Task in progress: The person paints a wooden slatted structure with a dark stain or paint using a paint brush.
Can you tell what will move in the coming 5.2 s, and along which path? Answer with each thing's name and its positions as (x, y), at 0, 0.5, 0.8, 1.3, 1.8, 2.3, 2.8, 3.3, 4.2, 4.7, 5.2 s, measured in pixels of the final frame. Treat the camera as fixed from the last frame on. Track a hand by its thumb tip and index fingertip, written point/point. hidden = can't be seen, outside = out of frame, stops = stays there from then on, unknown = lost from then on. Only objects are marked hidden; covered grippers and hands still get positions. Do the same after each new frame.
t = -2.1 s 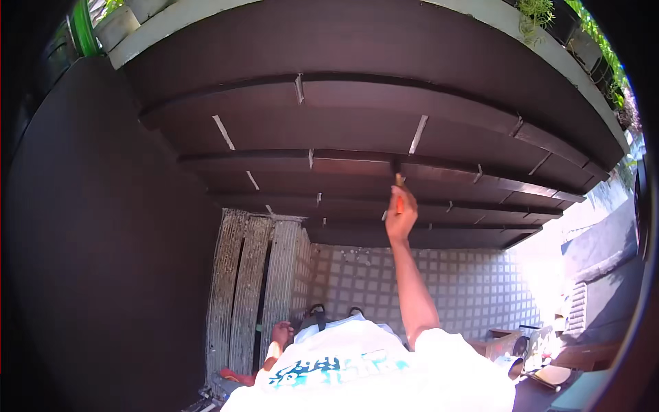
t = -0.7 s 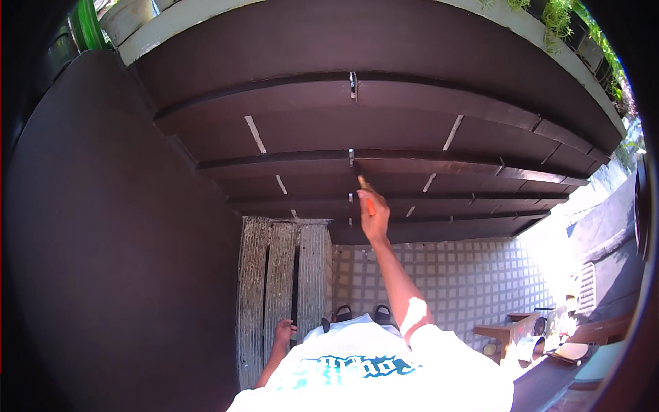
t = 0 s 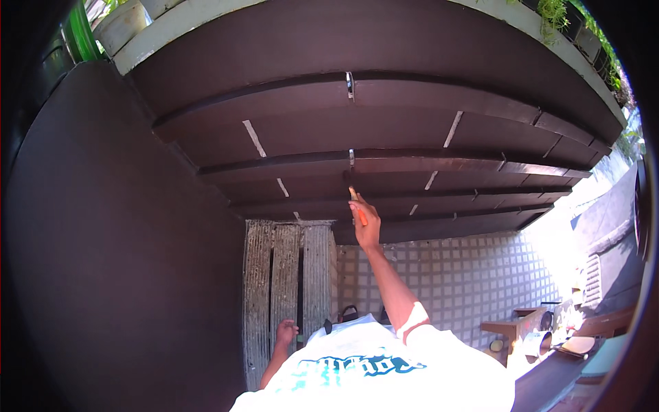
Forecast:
paint brush with orange handle: (355, 198) (386, 190) (358, 189) (420, 184) (427, 181) (428, 181) (496, 181) (457, 185) (465, 189) (502, 185) (445, 189)
left hand: (290, 329)/(293, 321) (292, 328)/(295, 319) (292, 329)/(294, 320) (296, 325)/(300, 320) (297, 328)/(301, 322) (332, 319)/(333, 308) (347, 325)/(345, 314) (357, 320)/(358, 309) (348, 325)/(344, 314) stops
right hand: (355, 208)/(353, 203) (382, 199)/(381, 194) (357, 198)/(356, 194) (416, 191)/(415, 186) (427, 189)/(426, 184) (425, 193)/(424, 189) (493, 187)/(494, 183) (457, 196)/(457, 191) (464, 200)/(463, 196) (500, 190)/(498, 188) (446, 198)/(444, 195)

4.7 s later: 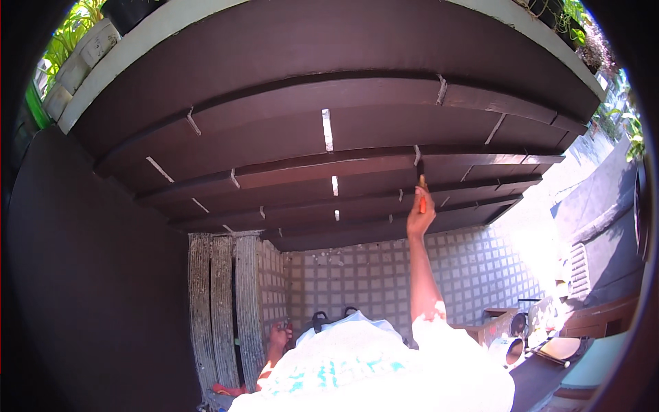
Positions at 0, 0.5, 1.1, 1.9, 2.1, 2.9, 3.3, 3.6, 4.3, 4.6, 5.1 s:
paint brush with orange handle: (422, 185) (340, 195) (336, 193) (328, 188) (288, 196) (261, 197) (311, 191) (257, 196) (307, 196) (241, 206) (310, 198)
left hand: (284, 332)/(282, 320) (278, 330)/(276, 318) (268, 329)/(267, 318) (257, 329)/(257, 318) (257, 329)/(255, 318) (251, 335)/(247, 326) (243, 336)/(241, 325) (240, 338)/(237, 327) (233, 332)/(232, 321) (233, 340)/(232, 330) (237, 343)/(234, 335)
right hand: (418, 192)/(418, 189) (341, 206)/(341, 202) (334, 202)/(332, 197) (324, 197)/(322, 192) (291, 204)/(290, 200) (263, 205)/(261, 198) (310, 198)/(307, 192) (257, 206)/(254, 199) (303, 202)/(302, 195) (241, 215)/(239, 209) (304, 204)/(303, 199)

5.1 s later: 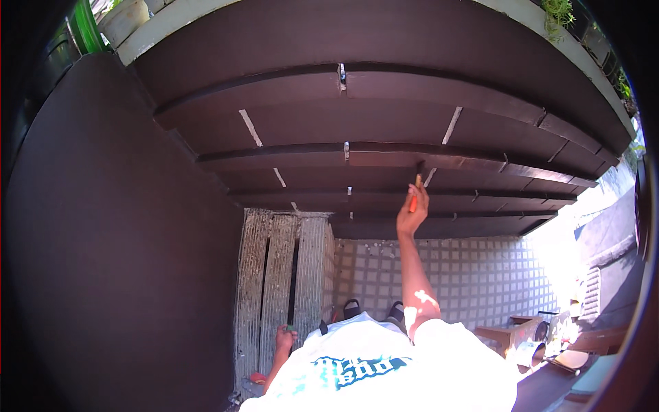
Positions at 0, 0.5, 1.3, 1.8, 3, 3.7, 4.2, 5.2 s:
paint brush with orange handle: (418, 185) (391, 184) (394, 173) (493, 149) (456, 137) (483, 143) (450, 140) (423, 126)
left hand: (289, 333)/(286, 324) (291, 330)/(289, 318) (323, 316)/(324, 303) (344, 317)/(342, 306) (335, 311)/(333, 300) (337, 310)/(336, 300) (334, 309)/(334, 299) (308, 315)/(306, 307)
right hand: (412, 191)/(411, 186) (391, 192)/(389, 188) (396, 175)/(399, 172) (495, 141)/(495, 143) (458, 130)/(462, 133) (480, 141)/(485, 141) (454, 130)/(453, 133) (419, 128)/(427, 129)

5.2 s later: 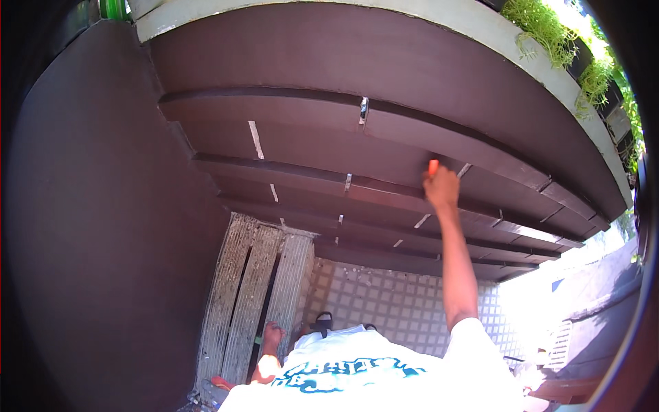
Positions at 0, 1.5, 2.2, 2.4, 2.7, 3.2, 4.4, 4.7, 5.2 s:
paint brush with orange handle: (431, 173) (474, 198) (449, 325) (456, 339) (468, 369) (468, 404) (490, 402) (485, 399) (476, 395)
left hand: (278, 329)/(277, 321) (270, 323)/(269, 315) (305, 305)/(306, 306) (329, 309)/(329, 311) (380, 307)/(381, 305) (437, 319)/(438, 319) (483, 340)/(482, 336) (486, 334)/(484, 332) (487, 328)/(483, 326)
right hand: (428, 174)/(435, 176) (471, 193)/(476, 194) (459, 331)/(454, 329) (461, 341)/(460, 340) (472, 373)/(470, 371) (469, 406)/(468, 406) (492, 400)/(490, 402) (487, 396)/(486, 397) (479, 393)/(478, 394)

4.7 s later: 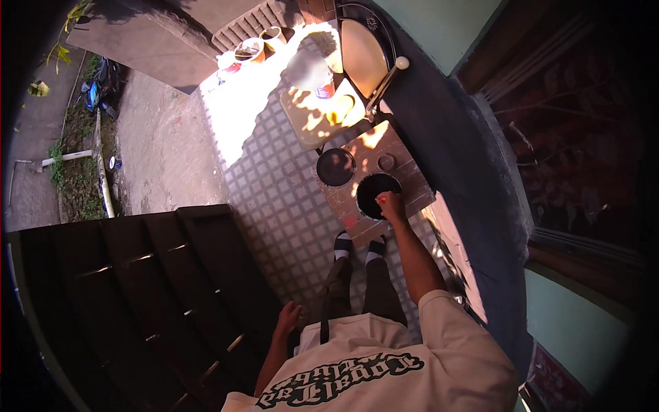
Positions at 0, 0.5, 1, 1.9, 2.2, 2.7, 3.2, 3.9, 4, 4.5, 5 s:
paint brush with orange handle: (381, 200) (379, 206) (391, 205) (378, 206) (384, 207) (388, 209) (403, 214) (394, 197) (373, 191) (252, 375) outside
left hand: (301, 307)/(301, 309) (294, 311)/(295, 313) (295, 304)/(297, 304) (290, 284)/(292, 283) (286, 286)/(288, 284) (285, 289)/(286, 285) (292, 295)/(295, 291) (325, 337)/(326, 333) (330, 342)/(331, 338) (359, 375)/(359, 372) (390, 385)/(387, 384)
right hand: (376, 199)/(377, 197) (374, 204)/(376, 201) (399, 201)/(398, 201) (374, 211)/(374, 204) (381, 210)/(383, 204) (389, 208)/(392, 206) (410, 209)/(409, 210) (416, 197)/(399, 197) (406, 194)/(387, 195) (253, 372)/(254, 375) outside

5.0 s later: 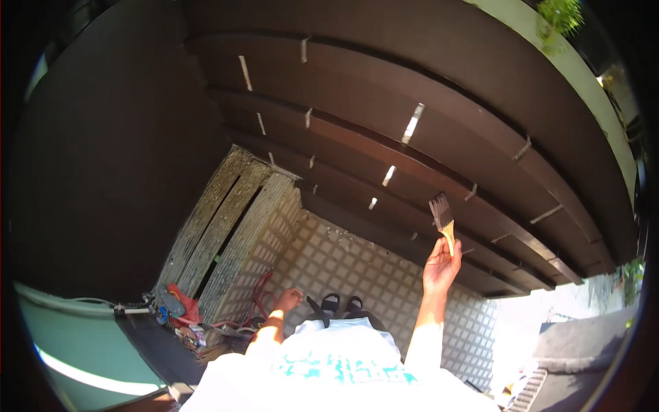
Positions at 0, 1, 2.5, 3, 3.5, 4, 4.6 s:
paint brush with orange handle: (447, 227) (371, 181) (280, 135) (289, 135) (259, 125) (277, 131) (294, 146)
left hand: (297, 296)/(302, 295) (281, 276)/(283, 276) (217, 267)/(221, 267) (219, 264)/(224, 264) (220, 261)/(225, 261) (217, 257)/(221, 258) (216, 255)/(220, 257)
right hand: (460, 244)/(456, 240) (385, 194)/(385, 190) (272, 138)/(277, 134) (280, 139)/(283, 135) (253, 132)/(256, 129) (269, 135)/(274, 132) (285, 149)/(288, 145)

